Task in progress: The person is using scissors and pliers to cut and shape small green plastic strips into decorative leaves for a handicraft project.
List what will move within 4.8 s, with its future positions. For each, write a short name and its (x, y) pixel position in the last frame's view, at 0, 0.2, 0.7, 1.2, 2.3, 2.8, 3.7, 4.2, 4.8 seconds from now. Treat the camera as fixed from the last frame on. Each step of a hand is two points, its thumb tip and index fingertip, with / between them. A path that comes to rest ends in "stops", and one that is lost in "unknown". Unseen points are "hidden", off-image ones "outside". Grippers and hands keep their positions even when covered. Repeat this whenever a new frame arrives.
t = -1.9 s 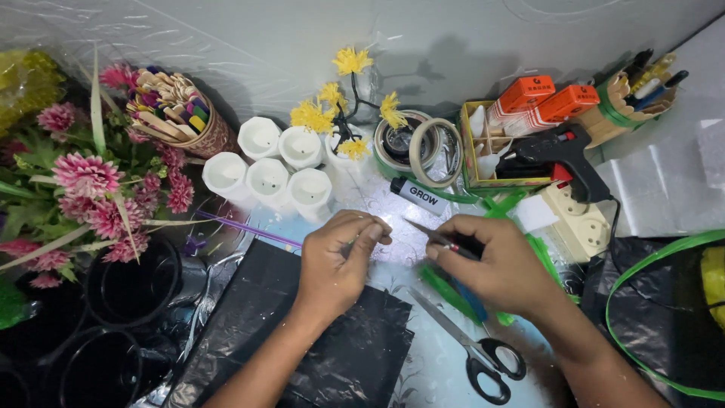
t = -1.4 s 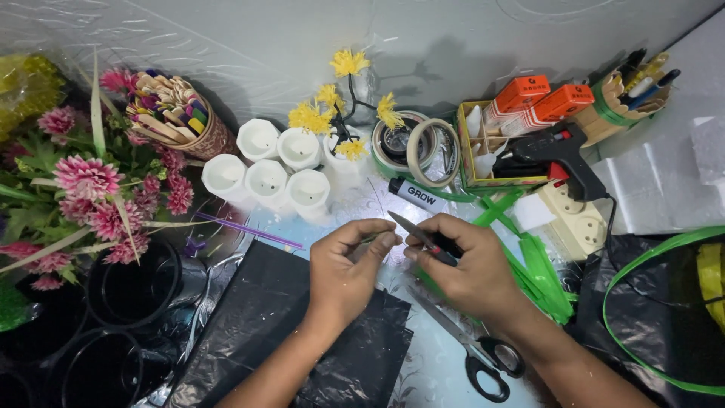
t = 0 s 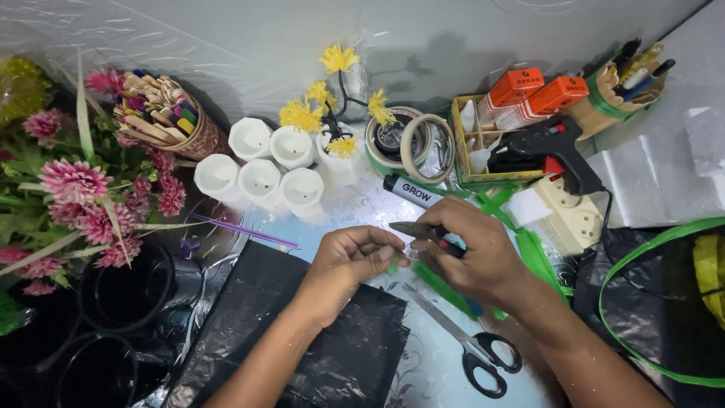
needle-nose pliers with dark handles: (437, 239) (437, 238) (433, 241) (419, 253) (453, 218) (454, 222) (404, 244) (393, 263) (437, 236)
thin wire with green plastic leaf: (395, 262) (395, 260) (395, 265) (397, 271) (394, 244) (392, 242) hidden hidden (389, 235)
left hand: (398, 251)/(406, 246) (397, 246)/(407, 245) (400, 252)/(411, 252) (406, 269)/(413, 275) (388, 244)/(399, 243) (374, 239)/(386, 244) (377, 247)/(390, 240) (378, 243)/(392, 240) (369, 228)/(385, 232)
right hand: (411, 240)/(419, 233) (415, 236)/(418, 230) (410, 242)/(415, 235) (397, 251)/(405, 247) (421, 226)/(423, 217) (420, 224)/(425, 221) (401, 238)/(395, 225) (394, 242)/(397, 245) (407, 243)/(403, 235)

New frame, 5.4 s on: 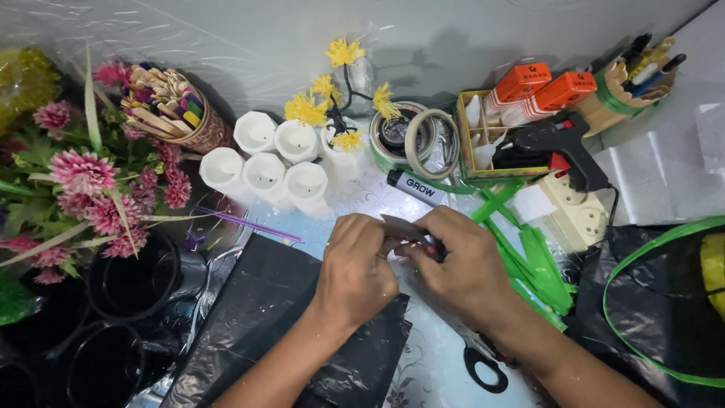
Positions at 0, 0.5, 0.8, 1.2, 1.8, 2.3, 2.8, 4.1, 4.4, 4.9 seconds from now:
needle-nose pliers with dark handles: (419, 237) (399, 248) (452, 220) (445, 221) (450, 221) (457, 222) (464, 220) (432, 239) (396, 282) (449, 228)
thin wire with green plastic leaf: (393, 230) (394, 230) (394, 230) (403, 236) (403, 234) (416, 241) (413, 236) (406, 242) (402, 238) (395, 230)
left hand: (379, 236)/(395, 242) (370, 241)/(394, 232) (365, 228)/(388, 228) (380, 226)/(399, 234) (392, 236)/(408, 215) (411, 234)/(425, 229) (401, 258)/(428, 212) (384, 253)/(404, 257) (382, 244)/(396, 258) (357, 240)/(389, 242)
right hand: (404, 246)/(410, 236) (402, 232)/(402, 234) (419, 229)/(423, 212) (412, 241)/(415, 223) (420, 241)/(422, 228) (425, 243)/(430, 231) (433, 238)/(435, 227) (411, 242)/(426, 242) (393, 256)/(407, 266) (410, 238)/(414, 227)

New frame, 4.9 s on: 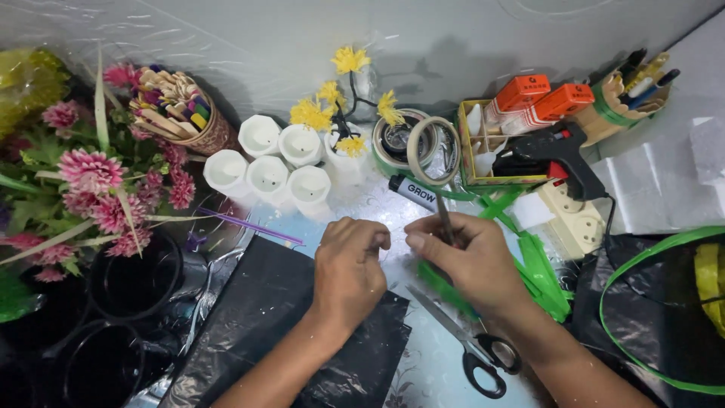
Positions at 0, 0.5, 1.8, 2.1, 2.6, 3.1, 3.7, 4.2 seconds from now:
needle-nose pliers with dark handles: (449, 232) (439, 255) (447, 241) (404, 282) (444, 242) (408, 273) (448, 238) (437, 257)
thin wire with green plastic leaf: (397, 233) (399, 245) (405, 253) (395, 249) (405, 255) (397, 246) (406, 254) (392, 241)
left hand: (359, 243)/(390, 245) (367, 255)/(394, 262) (378, 242)/(398, 261) (367, 249)/(390, 261) (378, 240)/(396, 254) (368, 251)/(388, 262) (376, 241)/(397, 256) (358, 242)/(384, 247)
right hand: (411, 242)/(414, 231) (405, 252)/(408, 249) (409, 256)/(414, 241) (403, 249)/(405, 264) (412, 265)/(412, 259) (406, 257)/(421, 265) (412, 259)/(412, 248) (399, 260)/(404, 240)

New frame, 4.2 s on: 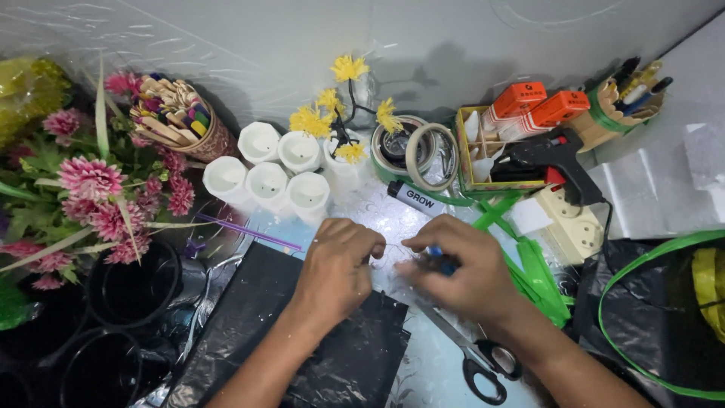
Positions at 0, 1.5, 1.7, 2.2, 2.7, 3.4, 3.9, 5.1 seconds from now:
needle-nose pliers with dark handles: (436, 262) (452, 249) (436, 272) (460, 239) (447, 261) (460, 241) (457, 248) (454, 247)
left hand: (357, 247)/(383, 252) (370, 242)/(387, 261) (365, 249)/(387, 262) (359, 235)/(385, 249) (365, 247)/(391, 261) (354, 242)/(385, 249) (373, 237)/(394, 256) (355, 224)/(377, 249)
right hand: (399, 266)/(403, 245) (412, 265)/(418, 261) (403, 256)/(409, 257) (419, 242)/(409, 242) (410, 256)/(411, 256) (418, 244)/(409, 245) (418, 263)/(416, 266) (442, 255)/(416, 254)

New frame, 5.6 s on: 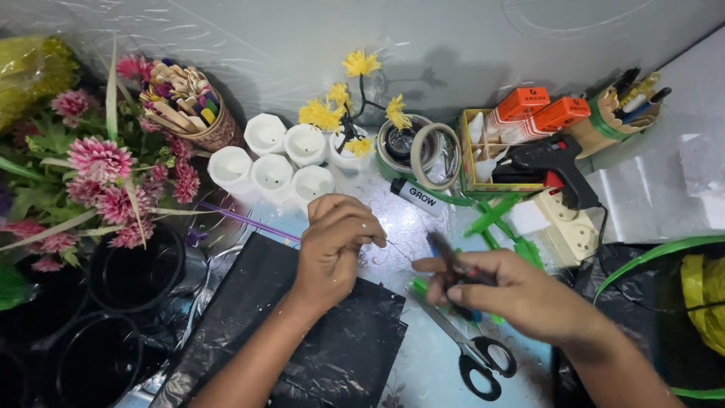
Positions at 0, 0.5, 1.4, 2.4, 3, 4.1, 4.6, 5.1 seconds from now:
needle-nose pliers with dark handles: (455, 270) (445, 285) (447, 283) (443, 252) (468, 274) (437, 289) (436, 287) (463, 284)
thin wire with green plastic leaf: (394, 246) (392, 243) (395, 242) (394, 244) (400, 254) (407, 251) (404, 249) (409, 272)
left hand: (355, 229)/(383, 246) (353, 234)/(386, 247) (352, 239)/(387, 245) (370, 247)/(381, 268) (357, 253)/(387, 254) (392, 244)/(406, 263) (398, 245)/(404, 273) (393, 260)/(394, 288)
right hand: (449, 295)/(432, 299) (430, 299)/(401, 282) (432, 293)/(402, 277) (438, 260)/(440, 220) (453, 292)/(434, 290) (426, 304)/(394, 289) (423, 303)/(395, 289) (454, 301)/(450, 310)

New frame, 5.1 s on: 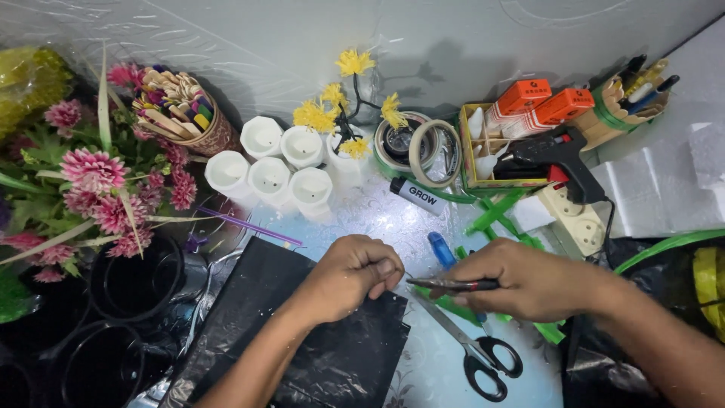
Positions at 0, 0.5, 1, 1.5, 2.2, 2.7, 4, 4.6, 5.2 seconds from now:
needle-nose pliers with dark handles: (462, 286) (451, 269) (490, 245) (477, 290) (470, 284) (468, 282) (455, 254) (456, 248) (478, 272)
thin wire with green plastic leaf: (407, 274) (417, 265) (409, 240) (413, 248) (411, 252) (411, 251) (413, 257) (393, 260) (417, 238)
left hand: (391, 262)/(393, 291) (381, 268)/(389, 283) (356, 232)/(392, 242) (360, 232)/(395, 247) (376, 228)/(398, 249) (358, 241)/(393, 252) (392, 250)/(406, 275) (390, 240)/(417, 253) (426, 245)/(417, 227)
right hand: (452, 304)/(449, 313) (491, 273)/(489, 274) (479, 264)/(517, 286) (472, 307)/(451, 315) (465, 299)/(451, 316) (452, 297)/(480, 324) (469, 250)/(466, 239) (468, 254)/(466, 241) (469, 285)/(488, 302)

